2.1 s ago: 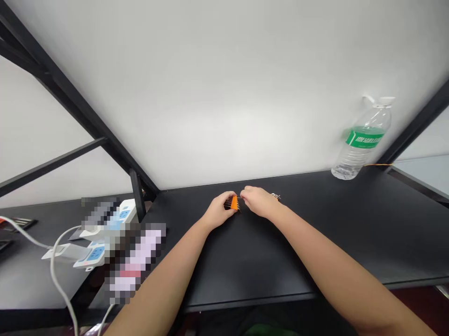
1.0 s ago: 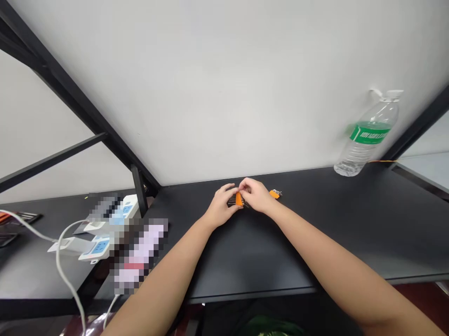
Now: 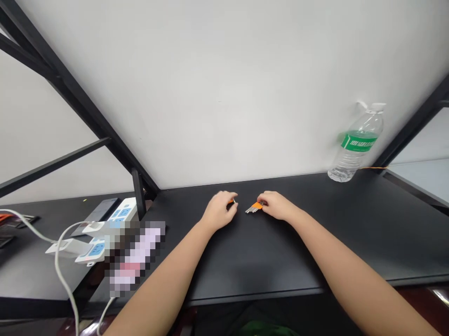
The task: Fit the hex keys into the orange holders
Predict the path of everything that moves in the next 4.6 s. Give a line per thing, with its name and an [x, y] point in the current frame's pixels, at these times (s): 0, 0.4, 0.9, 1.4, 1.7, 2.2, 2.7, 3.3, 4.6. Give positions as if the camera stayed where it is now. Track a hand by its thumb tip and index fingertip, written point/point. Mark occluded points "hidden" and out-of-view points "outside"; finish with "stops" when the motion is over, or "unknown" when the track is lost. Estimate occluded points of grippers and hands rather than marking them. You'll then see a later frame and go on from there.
orange hex key holder: [256, 206] [244, 207] [242, 209] [240, 203] [240, 207] [242, 209] [238, 206] [238, 205] [240, 212]
left hand: [236, 204]/[238, 196] [242, 209]/[246, 211] [247, 209]/[247, 214] [246, 202]/[247, 200] [247, 206]/[244, 205] [249, 207]/[248, 208] [248, 208]/[242, 209] [247, 210]/[243, 206] [246, 222]/[248, 208]
right hand: [264, 204]/[258, 205] [247, 212]/[245, 209] [246, 211]/[246, 211] [247, 198]/[243, 200] [247, 202]/[244, 206] [245, 202]/[246, 208] [244, 204]/[245, 207] [245, 205]/[242, 207] [254, 207]/[251, 207]

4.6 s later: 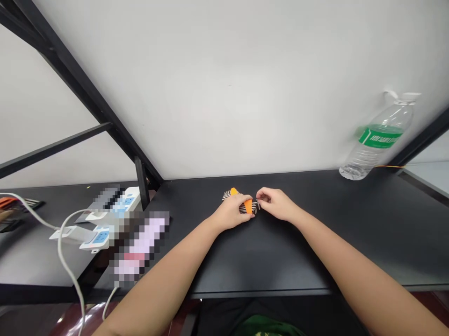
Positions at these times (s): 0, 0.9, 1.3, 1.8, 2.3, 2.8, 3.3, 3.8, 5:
right hand: [261, 201]/[259, 201] [271, 204]/[266, 198] [273, 199]/[266, 195] [262, 202]/[257, 199] [271, 198]/[267, 198] [272, 195]/[265, 191] [258, 207]/[255, 205] [262, 205]/[260, 204] [262, 207]/[257, 207]

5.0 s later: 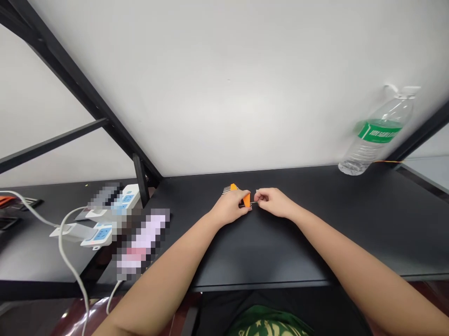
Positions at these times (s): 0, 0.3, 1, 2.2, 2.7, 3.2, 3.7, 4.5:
right hand: [261, 204]/[256, 204] [262, 201]/[260, 200] [271, 195]/[263, 191] [255, 204]/[252, 204] [256, 206]/[252, 204] [264, 201]/[262, 201] [270, 200]/[270, 203] [269, 198]/[262, 193]

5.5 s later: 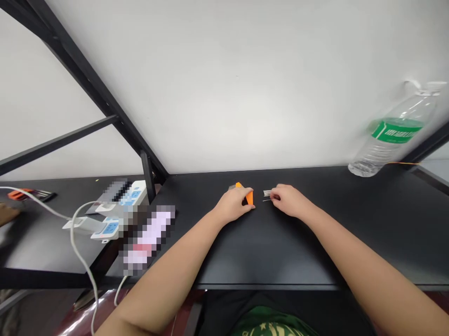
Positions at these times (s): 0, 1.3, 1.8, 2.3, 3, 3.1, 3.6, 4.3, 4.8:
large silver hex key: hidden hidden hidden [276, 190] [262, 193] [261, 194] [261, 188] [253, 189] [254, 188]
silver hex key: hidden hidden hidden hidden hidden hidden hidden [274, 193] [263, 190]
right hand: [275, 199]/[274, 203] [273, 198]/[264, 195] [280, 193]/[277, 196] [283, 193]/[282, 194] [269, 193]/[267, 200] [268, 195]/[266, 203] [269, 190]/[265, 183] [282, 196]/[281, 198] [272, 192]/[270, 195]

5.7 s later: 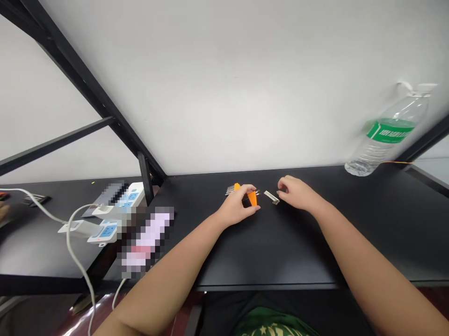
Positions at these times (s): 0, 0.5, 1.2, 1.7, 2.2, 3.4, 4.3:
silver hex key: hidden [279, 193] [260, 190] [259, 195] [259, 191] hidden hidden
left hand: [259, 208]/[257, 191] [254, 196]/[258, 189] [257, 201]/[257, 186] [259, 208]/[259, 184] stops
right hand: [279, 192]/[280, 192] [288, 200]/[288, 200] [269, 190]/[262, 192] [266, 198]/[259, 200] [267, 194]/[263, 195] [270, 195]/[264, 201] [272, 196]/[266, 201]

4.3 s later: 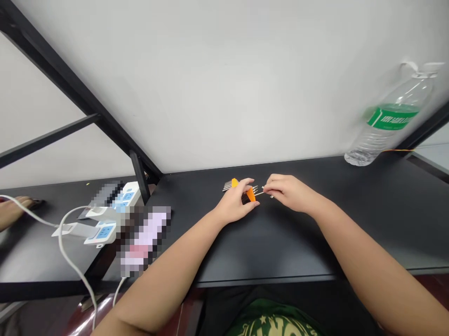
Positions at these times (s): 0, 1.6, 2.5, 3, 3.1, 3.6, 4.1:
thin silver hex key: hidden hidden hidden hidden hidden [268, 188] [259, 197]

